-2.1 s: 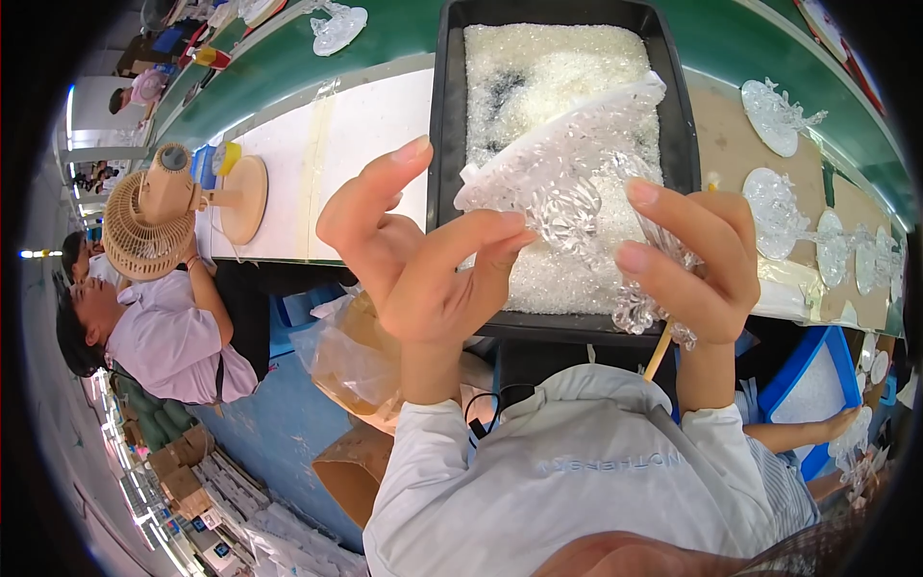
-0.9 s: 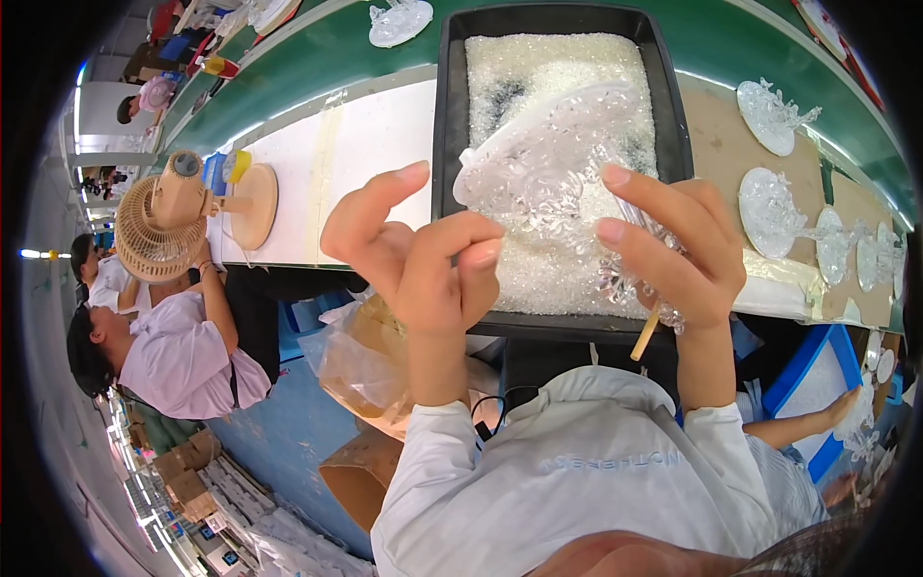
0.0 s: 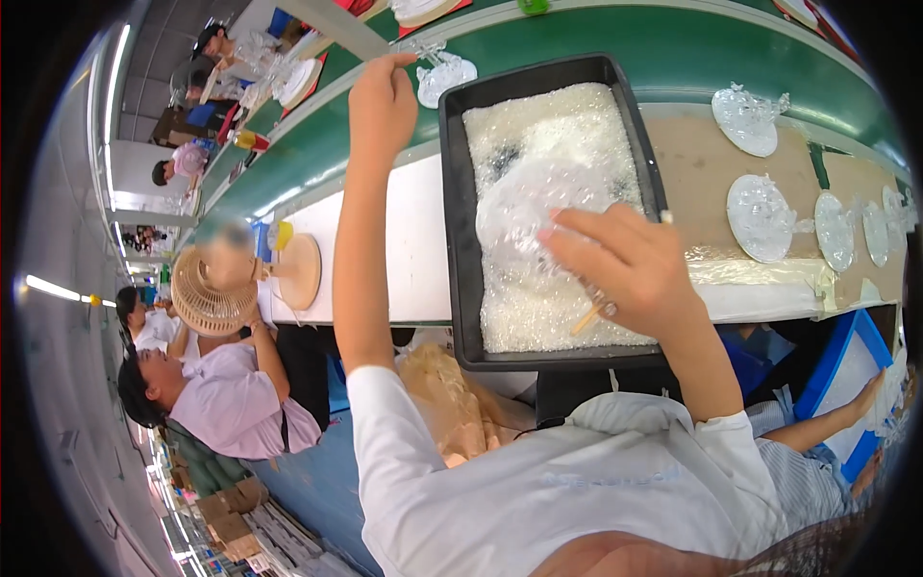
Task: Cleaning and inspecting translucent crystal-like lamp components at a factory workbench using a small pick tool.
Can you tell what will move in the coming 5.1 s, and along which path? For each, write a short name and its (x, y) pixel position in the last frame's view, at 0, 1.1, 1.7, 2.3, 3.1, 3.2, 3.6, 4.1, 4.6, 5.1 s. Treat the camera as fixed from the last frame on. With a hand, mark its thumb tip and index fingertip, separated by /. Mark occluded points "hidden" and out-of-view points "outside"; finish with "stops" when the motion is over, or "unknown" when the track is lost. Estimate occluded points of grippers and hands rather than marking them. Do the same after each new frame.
clear crystal ornament with round base: (541, 224) (534, 341) (534, 352) (564, 313) (592, 312) (593, 311) (581, 316) (564, 331) (566, 331) (568, 277)
clear crystal ornament with round base: (446, 78) (374, 199) (429, 132) (550, 152) (556, 146) (556, 146) (556, 146) (558, 166) (589, 173) (563, 158)
thin yellow pick tool: (623, 277) (639, 383) (648, 368) (639, 367) (666, 377) (666, 378) (655, 379) (633, 375) (633, 380) (648, 352)
left hand: (401, 81)/(410, 65) (339, 190)/(332, 174) (384, 118)/(371, 108) (527, 139)/(518, 99) (530, 212)/(541, 158) (526, 226)/(537, 168) (520, 145)/(507, 96) (547, 144)/(572, 135) (577, 167)/(544, 145) (525, 180)/(497, 189)
right hand: (575, 262)/(554, 239) (628, 564)/(563, 352) (565, 449)/(561, 383) (601, 352)/(589, 356) (629, 355)/(636, 362) (628, 354)/(637, 361) (615, 357)/(624, 368) (578, 378)/(583, 379) (579, 379)/(583, 381) (603, 324)/(594, 319)

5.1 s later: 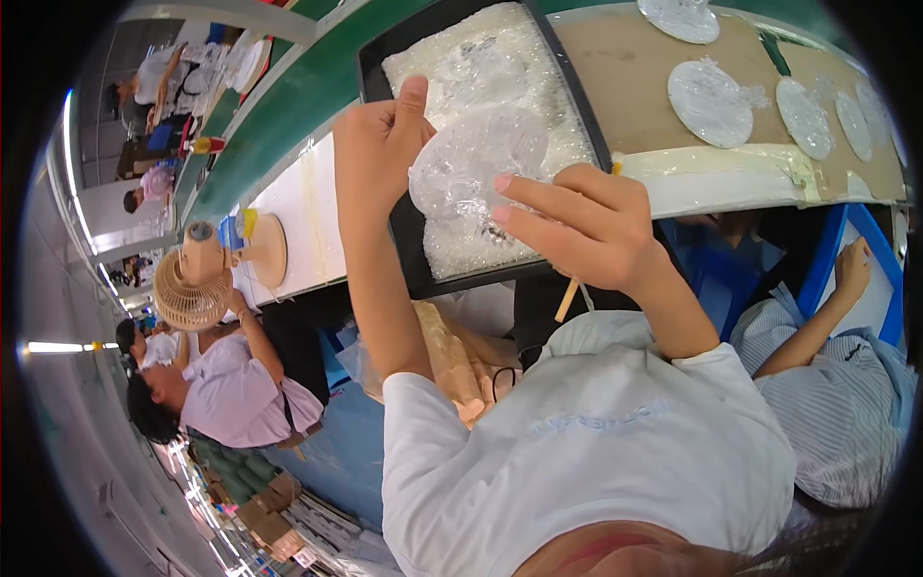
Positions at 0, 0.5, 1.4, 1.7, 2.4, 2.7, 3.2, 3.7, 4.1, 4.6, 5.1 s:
clear crystal ornament with round base: (480, 173) (498, 185) (518, 191) (518, 187) (523, 182) (523, 181) (524, 172) (524, 178) (528, 192) (504, 173) (459, 117)
thin yellow pick tool: (590, 241) (591, 251) (579, 256) (581, 255) (592, 250) (594, 247) (603, 242) (587, 249) (581, 256) (591, 240) (572, 230)
left hand: (438, 99)/(418, 116) (406, 132)/(416, 148) (457, 189)/(476, 153) (465, 193)/(480, 154) (459, 186)/(478, 147) (460, 185)/(481, 148) (453, 190)/(477, 137) (480, 184)/(478, 143) (485, 185)/(474, 167) (459, 174)/(444, 163) (407, 158)/(373, 170)
right hand: (534, 220)/(513, 210) (538, 224)/(511, 231) (520, 261)/(496, 255) (522, 259)/(498, 252) (533, 256)/(507, 252) (546, 249)/(516, 251) (548, 242)/(524, 235) (534, 250)/(505, 244) (531, 259)/(513, 254) (532, 238)/(509, 226) (516, 223)/(502, 169)

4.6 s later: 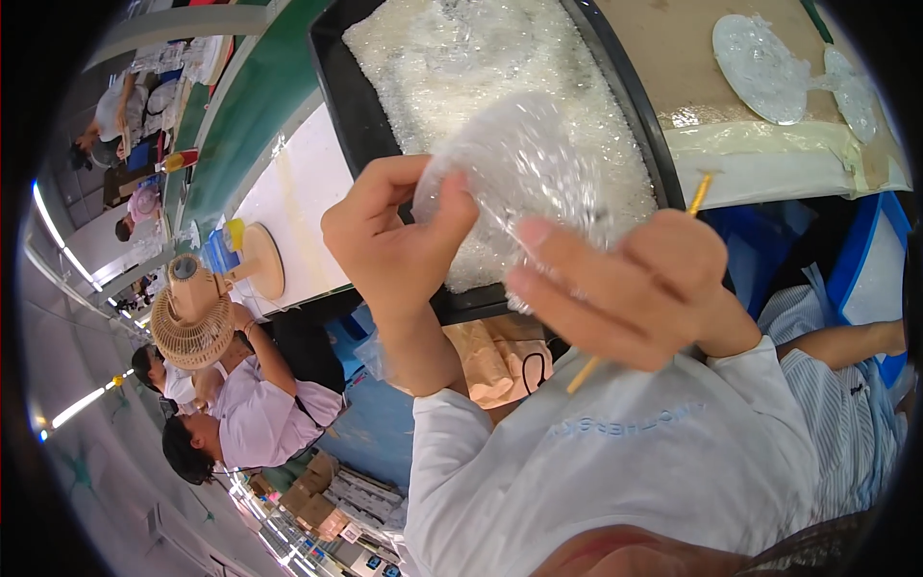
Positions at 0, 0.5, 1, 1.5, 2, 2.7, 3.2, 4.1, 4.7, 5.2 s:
clear crystal ornament with round base: (522, 180) (450, 115) (475, 109) (480, 108) (476, 117) (467, 117) (459, 131) (449, 119) (468, 122) (476, 116)
thin yellow pick tool: (643, 283) (624, 283) (640, 269) (647, 268) (638, 272) (633, 263) (628, 257) (655, 258) (657, 260) (646, 269)
left hand: (461, 179)/(438, 166) (386, 179)/(344, 201) (457, 169)/(410, 137) (456, 170)/(417, 146) (443, 168)/(410, 142) (419, 174)/(410, 157) (394, 175)/(359, 131) (388, 200)/(359, 153) (418, 185)/(402, 156) (423, 189)/(394, 139)
right hand: (567, 272)/(538, 268) (545, 258)/(526, 203) (591, 244)/(582, 235) (598, 251)/(591, 232) (597, 249)/(587, 243) (590, 259)/(591, 249) (591, 264)/(588, 250) (590, 228)/(559, 205) (590, 213)/(564, 205) (597, 235)/(566, 203)

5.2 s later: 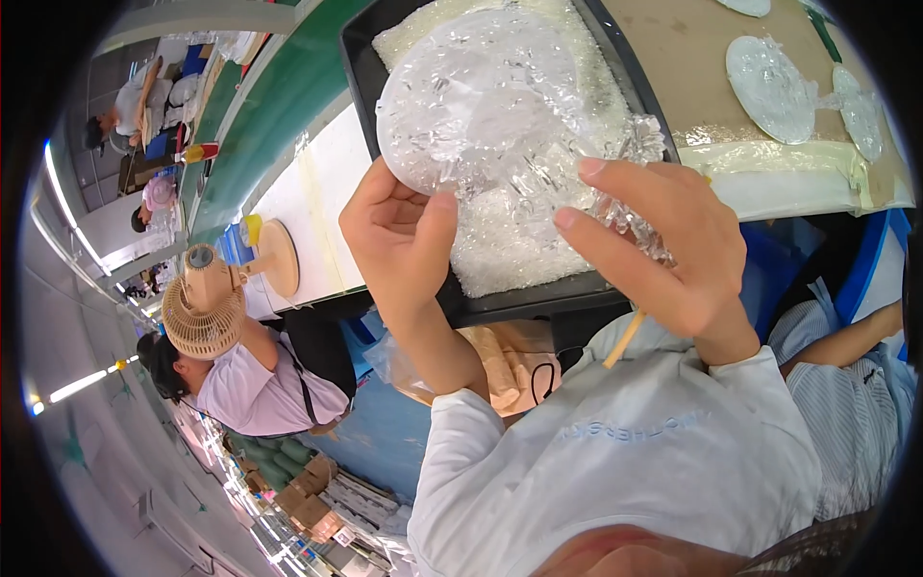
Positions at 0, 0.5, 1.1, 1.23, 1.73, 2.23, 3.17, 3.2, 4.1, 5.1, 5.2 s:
clear crystal ornament with round base: (505, 123) (528, 116) (539, 117) (530, 125) (513, 149) (518, 146) (527, 149) (527, 149) (520, 146) (516, 135) (518, 134)
thin yellow pick tool: (660, 274) (671, 287) (680, 283) (680, 285) (667, 297) (660, 290) (656, 285) (656, 285) (658, 291) (666, 289) (667, 288)
left hand: (449, 190)/(423, 141) (388, 185)/(394, 140) (423, 155)/(398, 116) (474, 173)/(399, 97) (506, 181)/(407, 97) (511, 183)/(411, 98) (489, 179)/(498, 96) (489, 180)/(499, 97) (505, 201)/(529, 182) (480, 187)/(484, 188) (476, 189)/(481, 192)
right hand: (614, 242)/(587, 208) (611, 247)/(588, 225) (628, 234)/(600, 214) (625, 243)/(593, 219) (603, 274)/(575, 245) (604, 273)/(572, 249) (606, 267)/(569, 244) (606, 268)/(568, 245) (610, 264)/(567, 257) (610, 256)/(578, 249) (608, 263)/(583, 249)

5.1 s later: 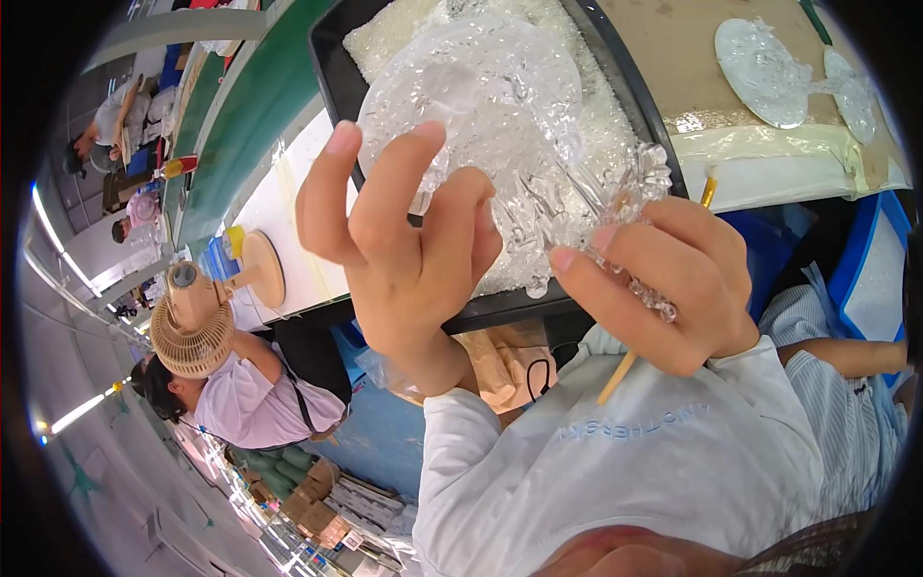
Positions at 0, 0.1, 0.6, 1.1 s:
clear crystal ornament with round base: (498, 133) (499, 131) (523, 145) (524, 146)
left hand: (461, 190)/(466, 191) (457, 193)/(463, 196) (515, 220)/(510, 210) (521, 215)/(509, 208)
right hand: (603, 257)/(571, 254) (601, 264)/(576, 255) (604, 276)/(594, 278) (607, 283)/(600, 278)

